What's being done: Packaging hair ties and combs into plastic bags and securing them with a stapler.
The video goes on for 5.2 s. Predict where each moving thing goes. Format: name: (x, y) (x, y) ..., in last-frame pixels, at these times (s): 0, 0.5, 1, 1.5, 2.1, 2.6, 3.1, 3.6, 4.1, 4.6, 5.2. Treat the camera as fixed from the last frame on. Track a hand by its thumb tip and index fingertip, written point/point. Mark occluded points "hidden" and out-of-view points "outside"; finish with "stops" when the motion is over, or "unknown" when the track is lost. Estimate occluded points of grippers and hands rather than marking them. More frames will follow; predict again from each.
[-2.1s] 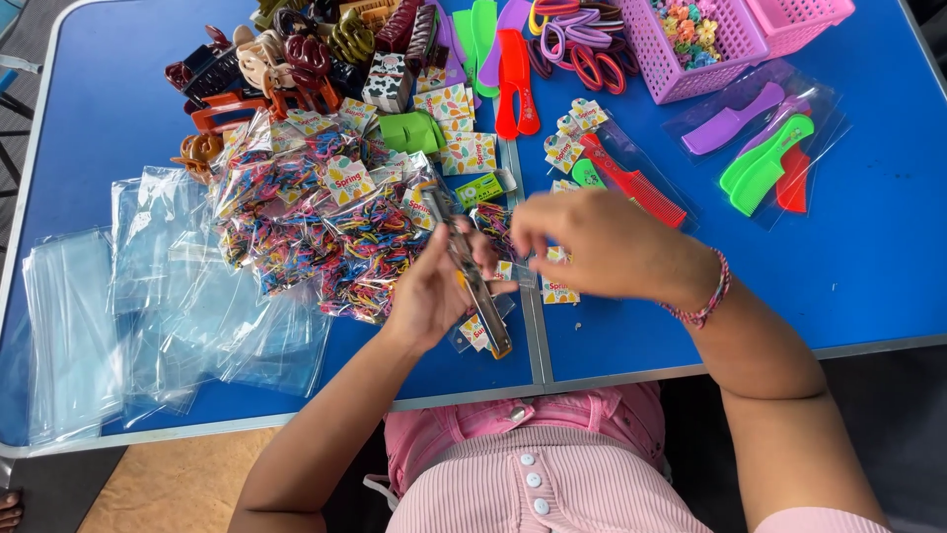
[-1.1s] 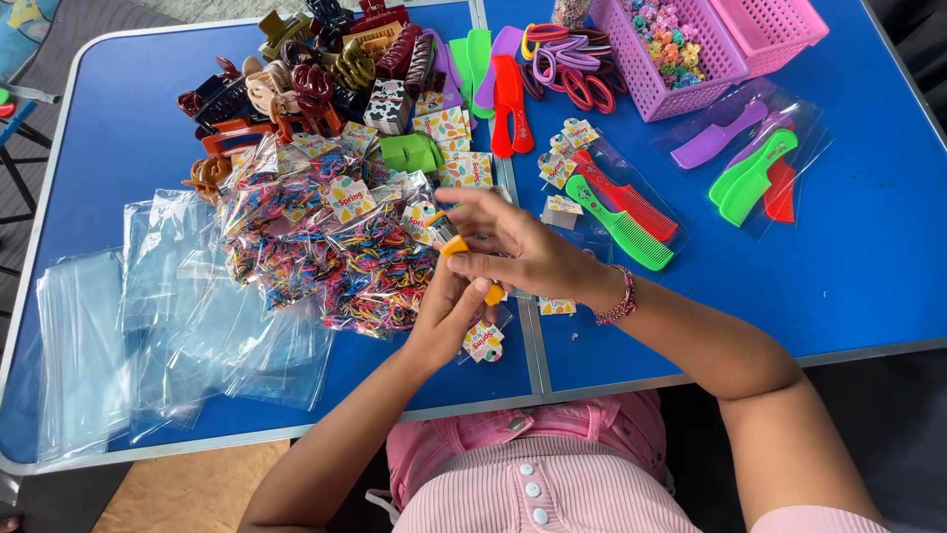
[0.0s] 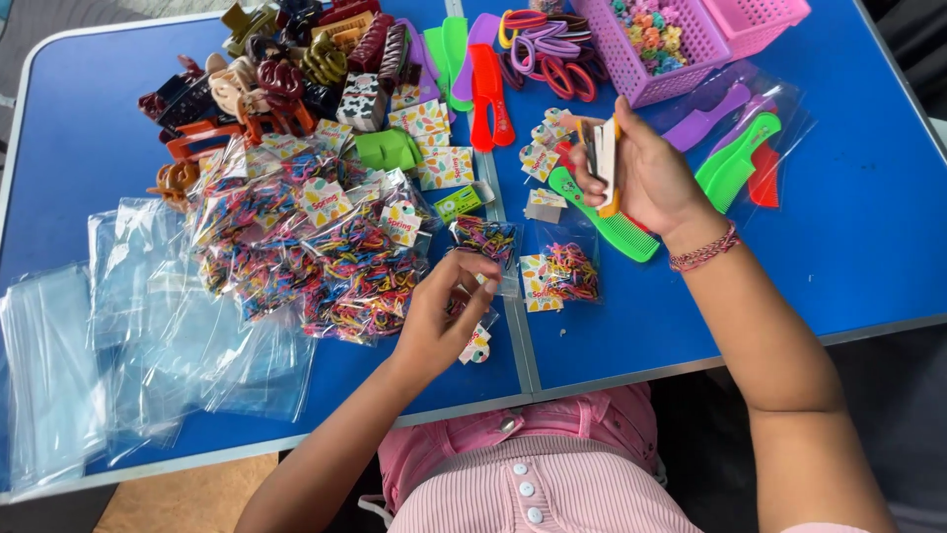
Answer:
yellow stapler: (602, 163) (604, 201) (586, 212) (571, 217) (569, 221) (569, 220) (577, 230) (577, 229) (570, 233) (572, 225) (574, 224)
clear bag of colorful hair ties: (568, 269) (556, 275) (523, 298) (511, 298) (498, 289) (498, 293) (506, 288) (501, 292) (499, 294) (503, 286) (501, 284)
left hand: (492, 284)/(496, 272) (509, 266)/(505, 237) (500, 256)/(511, 243) (481, 261)/(505, 251) (503, 270)/(512, 244) (492, 258)/(507, 248) (496, 258)/(500, 235) (482, 256)/(505, 246) (478, 258)/(505, 251) (479, 258)/(494, 234) (495, 254)/(499, 239)
right hand: (620, 100)/(556, 117) (586, 236)/(585, 217) (546, 251)/(545, 237) (539, 249)/(526, 231) (532, 252)/(525, 244) (531, 259)/(525, 243) (526, 245)/(528, 234) (525, 252)/(524, 241) (522, 265)/(520, 254) (525, 253)/(524, 240) (525, 251)/(526, 238)

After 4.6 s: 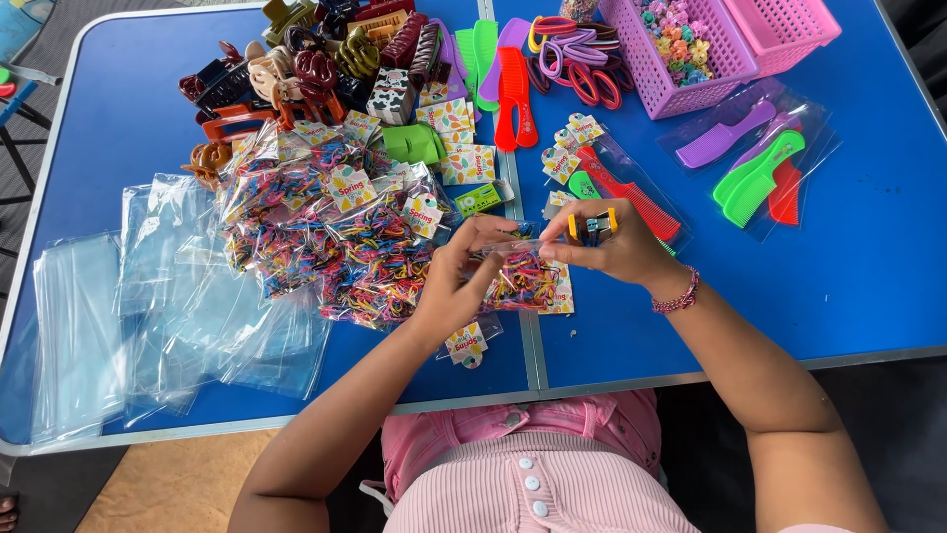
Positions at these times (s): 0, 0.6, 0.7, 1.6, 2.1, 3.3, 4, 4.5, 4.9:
yellow stapler: (592, 225) (594, 224) (589, 229) (625, 188) (597, 196) (568, 238) (571, 241) (570, 242) (564, 232)
clear bag of colorful hair ties: (522, 277) (520, 275) (513, 277) (517, 279) (520, 275) (519, 290) (530, 299) stops
folded Spring header card: (558, 204) (558, 204) (558, 204) (558, 204) (564, 209) (537, 254) (543, 261) stops
left hand: (499, 251)/(515, 227) (514, 247)/(519, 234) (512, 245)/(517, 232) (499, 240)/(514, 240) (496, 238)/(512, 242) (520, 247)/(531, 236) (528, 263)/(532, 252) (534, 274)/(537, 259) (528, 269)/(526, 259)
right hand: (544, 250)/(543, 237) (544, 248)/(545, 234) (540, 259)/(541, 237) (576, 199)/(582, 192) (573, 209)/(578, 187) (543, 254)/(544, 234) (543, 265)/(542, 230) (544, 270)/(541, 234) (551, 232)/(562, 237)

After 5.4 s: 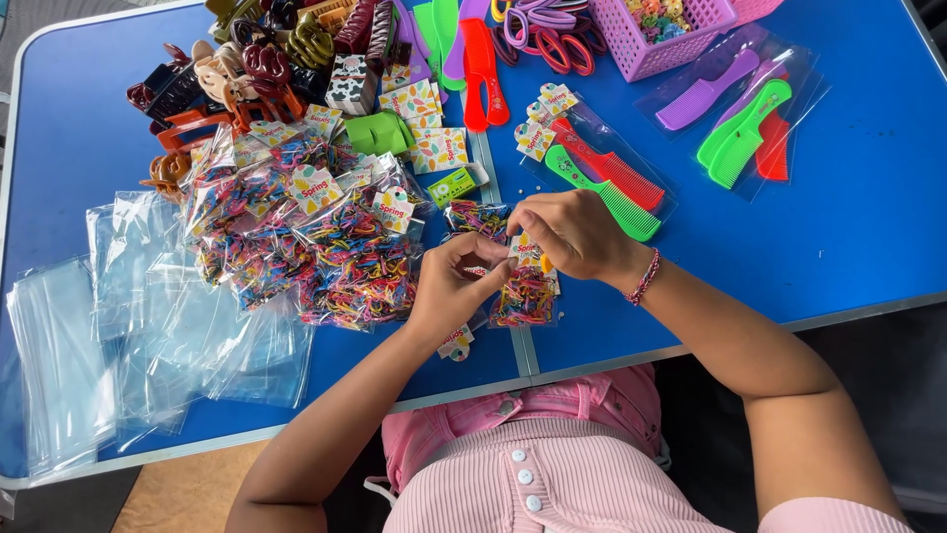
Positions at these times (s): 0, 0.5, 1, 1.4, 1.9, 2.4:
yellow stapler: (545, 252) (545, 258) (546, 262) (543, 259) (553, 244) (583, 195)
clear bag of colorful hair ties: (524, 293) (535, 299) (539, 307) (535, 301) (530, 295) (516, 274)
folded Spring header card: (525, 252) (529, 259) (529, 263) (527, 259) (533, 257) (513, 233)
left hand: (515, 263)/(510, 254) (523, 273)/(520, 263) (530, 281)/(526, 269) (524, 275)/(522, 263) (518, 268)/(515, 258) (495, 252)/(502, 240)
right hand: (519, 207)/(536, 245) (523, 211)/(557, 248) (521, 216)/(559, 255) (518, 211)/(548, 251) (529, 201)/(547, 242) (610, 152)/(574, 198)

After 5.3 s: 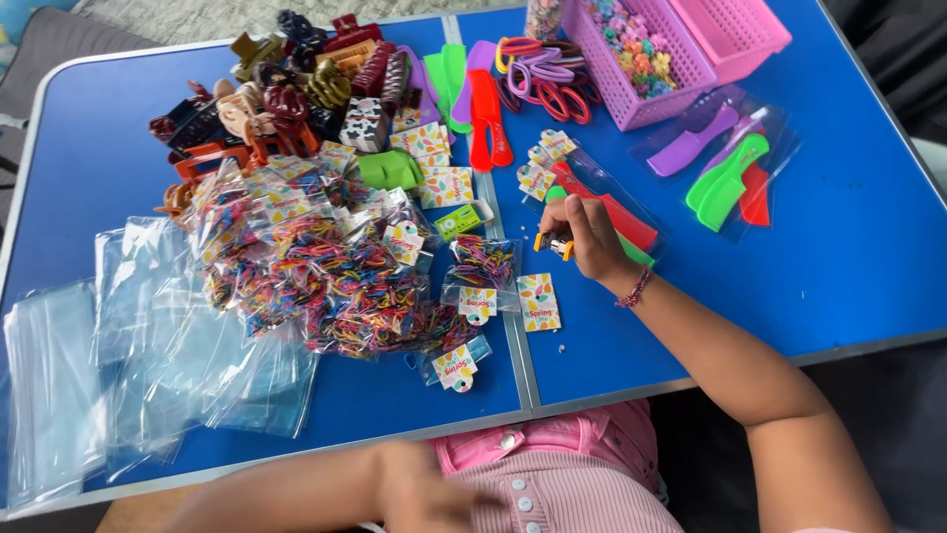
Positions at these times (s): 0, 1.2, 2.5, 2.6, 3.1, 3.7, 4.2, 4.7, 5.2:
yellow stapler: (558, 243) (491, 140) (540, 282) (539, 281) (547, 273) (560, 268) (619, 209) (674, 159) (556, 222)
leaf-patterned Spring header card: (447, 187) (440, 190) (476, 264) (478, 264) (492, 271) (486, 275) (460, 260) (466, 272) (502, 338)
right hand: (572, 196)/(545, 243) (474, 172)/(475, 162) (499, 284)/(488, 249) (499, 286)/(488, 249) (505, 279)/(507, 259) (510, 274)/(519, 264) (564, 195)/(570, 192) (619, 142)/(628, 143) (532, 235)/(530, 224)

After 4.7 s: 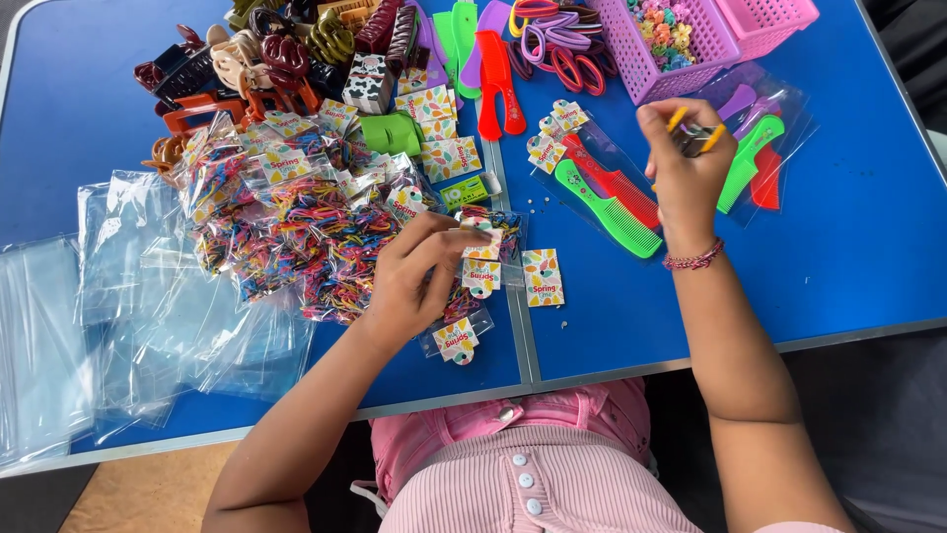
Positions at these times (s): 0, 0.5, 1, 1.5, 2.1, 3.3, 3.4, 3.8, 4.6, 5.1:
yellow stapler: (694, 133) (566, 196) (549, 218) (552, 217) (555, 235) (794, 147) (806, 145) (776, 116) (581, 191) (569, 205)
leaf-patterned Spring header card: (481, 240) (513, 310) (491, 251) (419, 199) (391, 202) (421, 203) (423, 202) (452, 197) (517, 237) (489, 210)
green comb in clear bag: (747, 160) (747, 160) (747, 160) (747, 160) (747, 160) (760, 169) (774, 157) (738, 88) (490, 282) (497, 312)
flat Spring label card: (543, 277) (543, 277) (543, 277) (543, 277) (547, 258) (546, 241) stops
left hand: (458, 240)/(488, 238) (501, 296)/(519, 301) (462, 255)/(499, 256) (419, 216)/(428, 193) (387, 214)/(397, 209) (418, 221)/(436, 220) (420, 221)/(437, 219) (454, 217)/(468, 207) (500, 230)/(522, 241) (490, 220)/(496, 205)
right hand: (638, 112)/(647, 114) (540, 209)/(538, 197) (520, 230)/(517, 215) (525, 229)/(523, 216) (535, 250)/(534, 234) (748, 145)/(790, 152) (763, 140)/(797, 142) (720, 98)/(741, 77) (539, 202)/(527, 182) (513, 219)/(513, 208)

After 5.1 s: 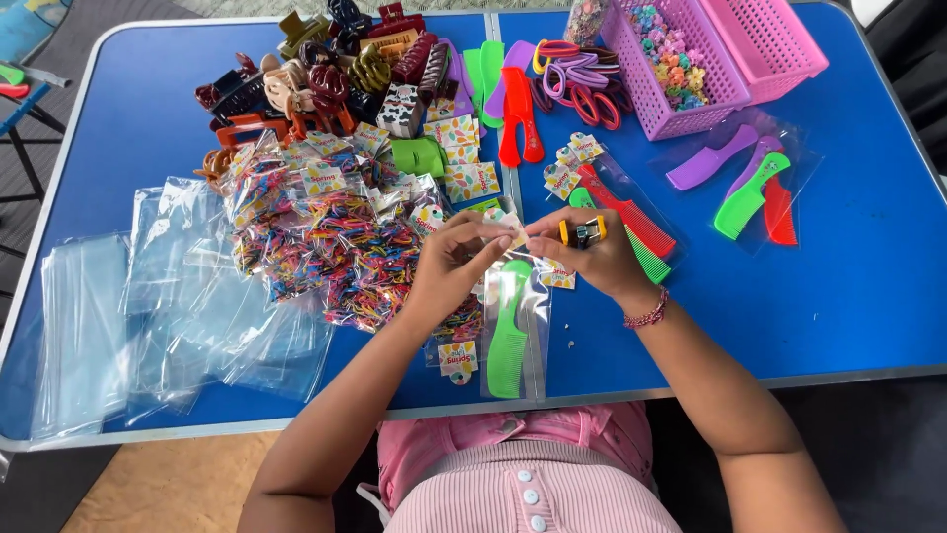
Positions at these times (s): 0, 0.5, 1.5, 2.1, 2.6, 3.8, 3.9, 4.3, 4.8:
leaf-patterned Spring header card: (507, 231) (508, 227) (510, 234) (513, 233) (509, 236) (527, 229) (526, 228) (528, 228) (534, 231)
left hand: (508, 240)/(514, 227) (510, 243)/(514, 231) (507, 239)/(515, 237) (509, 242)/(515, 238) (512, 244)/(517, 240) (517, 252)/(525, 248) (516, 251)/(525, 247) (514, 250)/(524, 246) (508, 242)/(516, 234)
right hand: (530, 241)/(530, 231) (535, 242)/(532, 235) (537, 239)/(538, 230) (542, 236)/(545, 226) (538, 243)/(538, 233) (552, 235)/(542, 218) (550, 235)/(541, 218) (544, 244)/(540, 222) (548, 241)/(554, 229)

